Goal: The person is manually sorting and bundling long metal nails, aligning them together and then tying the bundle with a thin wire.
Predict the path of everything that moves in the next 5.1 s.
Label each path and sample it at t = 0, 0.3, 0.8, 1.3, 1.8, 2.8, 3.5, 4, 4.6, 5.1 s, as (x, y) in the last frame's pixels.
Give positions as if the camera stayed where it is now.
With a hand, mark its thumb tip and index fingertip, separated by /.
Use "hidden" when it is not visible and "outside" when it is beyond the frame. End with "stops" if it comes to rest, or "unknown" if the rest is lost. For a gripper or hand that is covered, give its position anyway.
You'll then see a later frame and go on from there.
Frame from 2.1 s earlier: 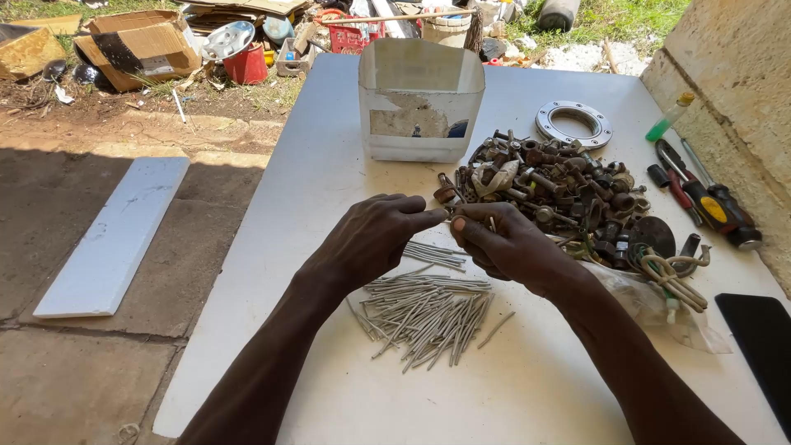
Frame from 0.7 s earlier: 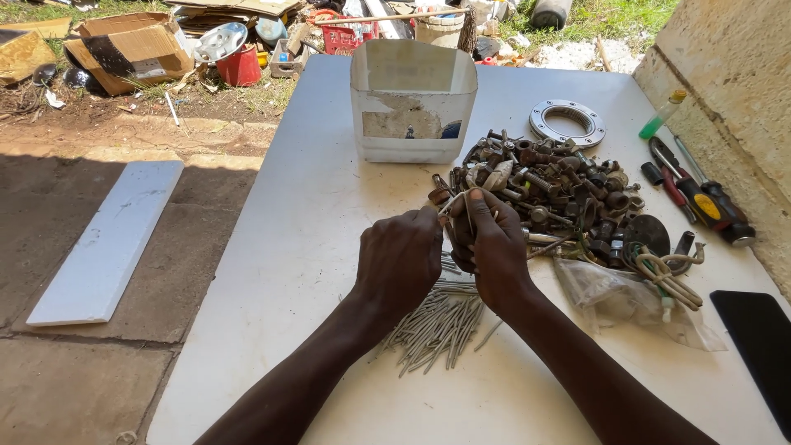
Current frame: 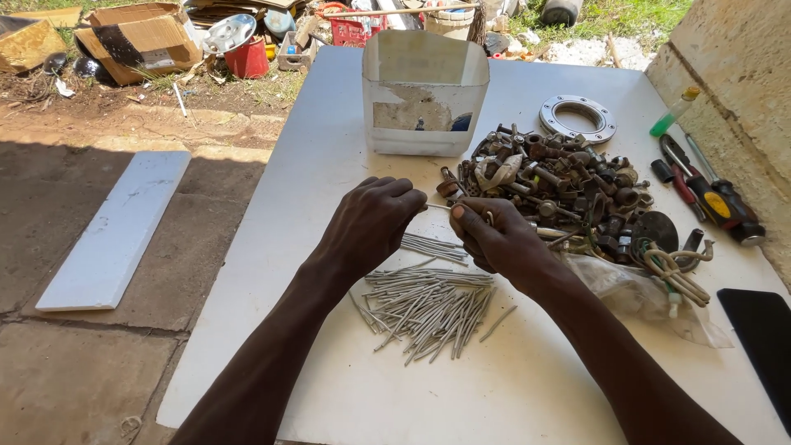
bundle of short metal wire pieces: (488, 220) (500, 216) (481, 227) (498, 217) (505, 234) (511, 216) (492, 215) (486, 232) (470, 233) (501, 213)
thin grey metal wire: (439, 206) (457, 208) (433, 219) (457, 210) (452, 240) (449, 198) (454, 216) hidden hidden hidden
left hand: (417, 205)/(422, 209) (442, 231)/(445, 226) (412, 211)/(407, 226) (443, 223)/(441, 240) (438, 232)/(427, 253) (428, 197)/(442, 223) (459, 218)/(462, 251) (483, 274)/(485, 176) (477, 265)/(468, 182) (405, 238)/(417, 231)
right hand: (456, 204)/(448, 239) (470, 193)/(455, 223) (447, 215)/(447, 249) (469, 196)/(455, 228) (467, 237)/(476, 268) (495, 187)/(480, 194) (460, 195)/(443, 206) (477, 187)/(476, 221) (465, 196)/(452, 214) (497, 174)/(481, 215)

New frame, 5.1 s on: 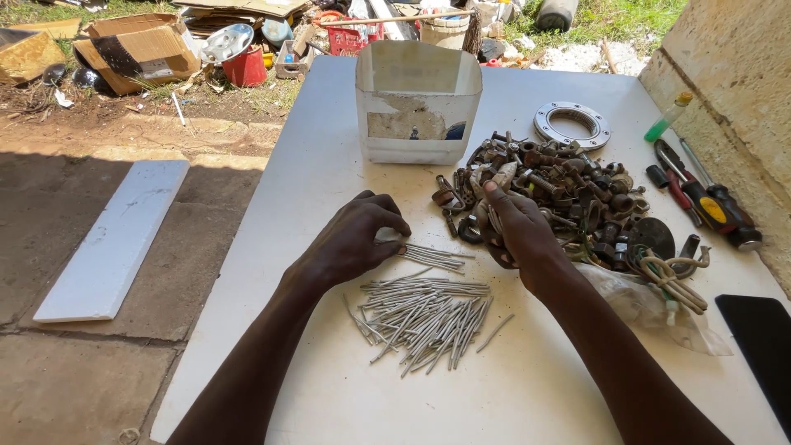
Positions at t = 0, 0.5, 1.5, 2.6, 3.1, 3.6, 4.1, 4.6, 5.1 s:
bundle of short metal wire pieces: (496, 220) (483, 225) hidden hidden hidden (486, 228) stops
thin grey metal wire: (426, 250) (434, 243) (434, 228) (440, 219) (450, 223) (451, 220) (451, 216) (437, 216) (438, 213)
left hand: (400, 246)/(412, 239) (410, 236)/(422, 235) (425, 224)/(429, 233) (430, 209)/(473, 193) (466, 236)/(481, 195) (450, 219)/(462, 196) (450, 232)/(465, 203) (419, 216)/(430, 220) (427, 214)/(413, 235)
right hand: (491, 181)/(476, 222) (444, 215)/(445, 237) (442, 225)/(444, 242) (443, 202)/(440, 217) (455, 218)/(454, 232) (463, 200)/(454, 213) (464, 200)/(449, 226) (455, 212)/(447, 243) (453, 210)/(448, 234)

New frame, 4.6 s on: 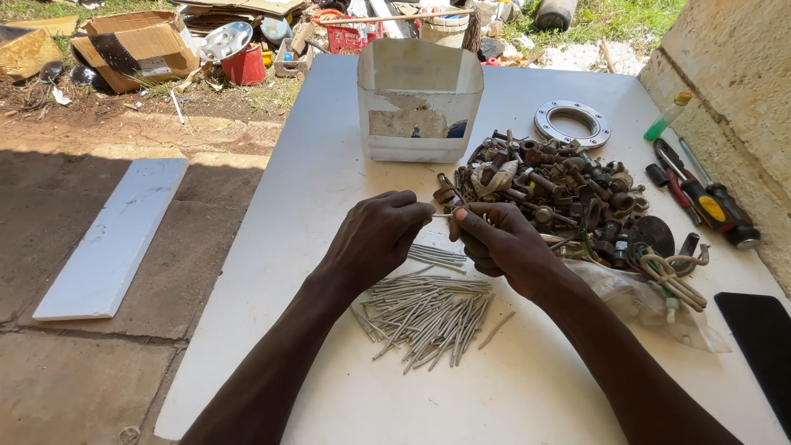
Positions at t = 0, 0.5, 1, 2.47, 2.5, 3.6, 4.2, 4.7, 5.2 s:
thin grey metal wire: (441, 215) (442, 212) (452, 202) (459, 214) (459, 213) (439, 214) (458, 205) (443, 213) (449, 222)
left hand: (423, 215)/(434, 219) (431, 213)/(417, 234) (444, 212)/(445, 204) (451, 233)/(441, 255) (451, 232)/(441, 254) (412, 213)/(426, 216) (435, 230)/(451, 218) (420, 221)/(430, 223) (420, 225)/(436, 228)
right hand: (459, 211)/(451, 242) (457, 209)/(452, 233) (462, 198)/(450, 214) (477, 203)/(455, 224) (477, 201)/(456, 223) (460, 216)/(446, 245) (466, 200)/(449, 224) (457, 211)/(450, 235) (462, 218)/(446, 222)

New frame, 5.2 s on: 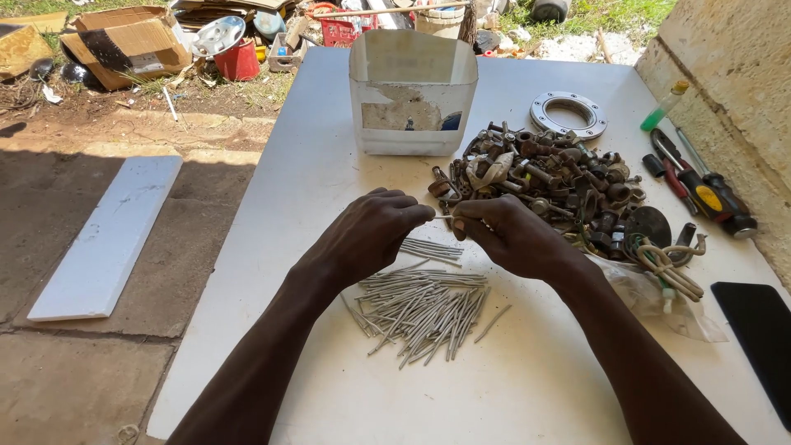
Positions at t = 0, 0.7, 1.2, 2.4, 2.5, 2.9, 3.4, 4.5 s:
bundle of short metal wire pieces: hidden (477, 221) (472, 232) (493, 212) (495, 206) hidden hidden (479, 220)
thin grey metal wire: (442, 218) (437, 193) (447, 212) hidden hidden hidden hidden hidden
thin grey metal wire: hidden hidden hidden hidden (420, 246) (404, 207) (418, 225) (439, 222)
left hand: (413, 221)/(430, 223) (419, 208)/(439, 203) (438, 229)/(451, 187) (390, 241)/(400, 240) (392, 241)/(400, 240) (376, 204)/(384, 202) (401, 204)/(409, 209) (428, 219)/(449, 223)
right hand: (456, 213)/(439, 218) (459, 199)/(442, 217) (464, 188)/(437, 208) (477, 183)/(471, 206) (466, 191)/(460, 210) (434, 234)/(429, 225) (442, 228)/(441, 218) (452, 218)/(441, 241)

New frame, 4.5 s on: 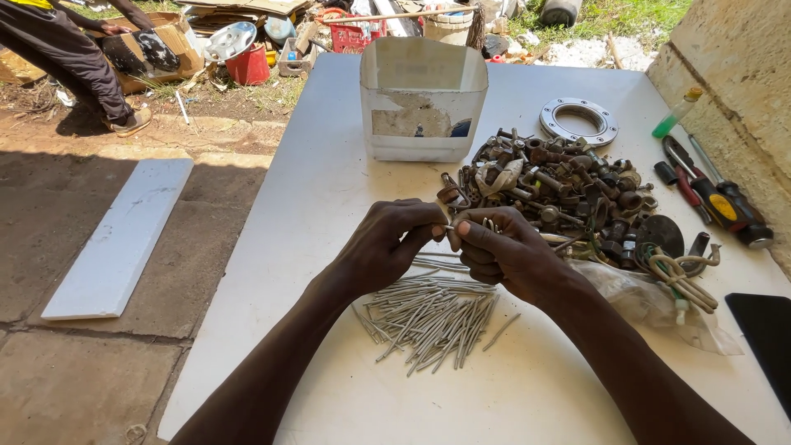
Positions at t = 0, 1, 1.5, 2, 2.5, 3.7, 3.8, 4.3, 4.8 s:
thin grey metal wire: (450, 227) (452, 217) (450, 221) (456, 209) (458, 201) (452, 205) (461, 200) (451, 209) hidden
left hand: (438, 225)/(459, 229) (445, 214)/(449, 239) (439, 221)/(446, 232) (443, 223)/(437, 247) (448, 219)/(463, 203) (437, 215)/(448, 240) (446, 211)/(462, 238) (451, 219)/(465, 244) (417, 200)/(422, 206)
right hand: (462, 224)/(452, 247) (468, 216)/(454, 239) (458, 217)/(452, 233) (469, 201)/(457, 224) (464, 197)/(448, 221) (468, 202)/(453, 228) (474, 197)/(454, 219) (460, 206)/(447, 215) (430, 18)/(434, 44)

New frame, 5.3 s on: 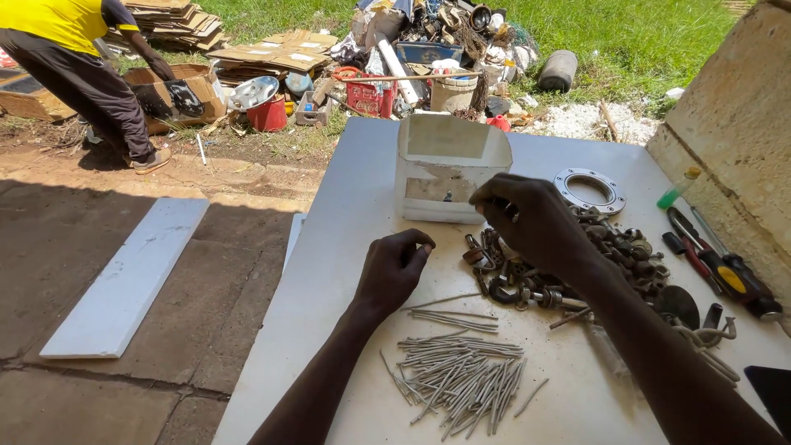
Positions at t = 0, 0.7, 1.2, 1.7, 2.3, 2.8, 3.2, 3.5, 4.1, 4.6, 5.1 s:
thin grey metal wire: hidden (467, 267) (476, 275) (483, 260) (494, 265) (497, 258) (486, 263) (477, 299) (475, 263) (486, 262) (471, 275)
left hand: (425, 248)/(434, 248) (454, 270)/(457, 283) (468, 277)/(468, 294) (470, 262)/(477, 279) (481, 275)/(486, 309) (489, 268)/(500, 301) (482, 272)/(494, 267) (462, 301)/(485, 308) (459, 273)/(456, 285) (474, 282)/(477, 279) (448, 281)/(452, 287)
right hand: (484, 202)/(473, 202) (482, 264)/(479, 265) (484, 270)/(483, 282) (494, 259)/(487, 275) (508, 253)/(498, 267) (518, 251)/(487, 254) (495, 259)/(480, 277) (481, 291)/(463, 290) (494, 262)/(488, 275) (498, 258)/(477, 277) (484, 273)/(462, 266)

